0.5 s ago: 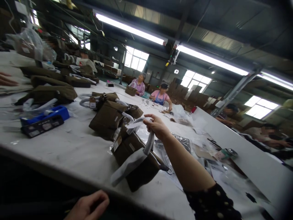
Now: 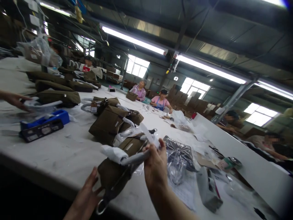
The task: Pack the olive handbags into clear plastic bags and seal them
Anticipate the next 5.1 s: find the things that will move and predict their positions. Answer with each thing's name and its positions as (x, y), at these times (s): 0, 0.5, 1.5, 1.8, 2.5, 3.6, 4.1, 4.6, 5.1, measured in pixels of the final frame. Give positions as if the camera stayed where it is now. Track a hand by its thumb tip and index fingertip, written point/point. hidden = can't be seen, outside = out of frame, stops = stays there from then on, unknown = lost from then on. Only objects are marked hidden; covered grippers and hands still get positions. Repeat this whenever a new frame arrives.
olive handbag with wrapped handles: (121, 165) (134, 185) (124, 177) (125, 180) (129, 179) stops
clear plastic bag: (145, 139) (145, 139) (145, 139) (145, 139) (134, 143) (136, 139) (140, 135) (138, 136) (137, 138)
olive handbag with wrapped handles: (108, 125) (108, 125) (108, 125) (108, 125) (106, 112) stops
left hand: (96, 167)/(100, 168) (127, 176)/(121, 160) (137, 168)/(144, 159) (136, 161)/(138, 149) (119, 123)/(114, 120) (126, 136)/(125, 139) (136, 139)/(138, 138) (131, 144)/(129, 145) (113, 130)/(112, 121)

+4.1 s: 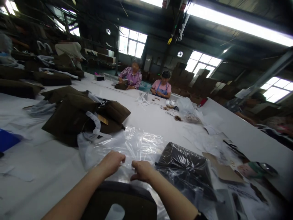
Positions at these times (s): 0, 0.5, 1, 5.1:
olive handbag with wrapped handles: (121, 203) (121, 203) (121, 203) outside
clear plastic bag: (128, 154) (124, 159) (124, 160) outside
left hand: (119, 165)/(124, 162) (105, 188)/(104, 186) (38, 196)/(48, 161) unknown
right hand: (132, 179)/(133, 167) (154, 181)/(152, 184) (152, 188)/(151, 190) outside

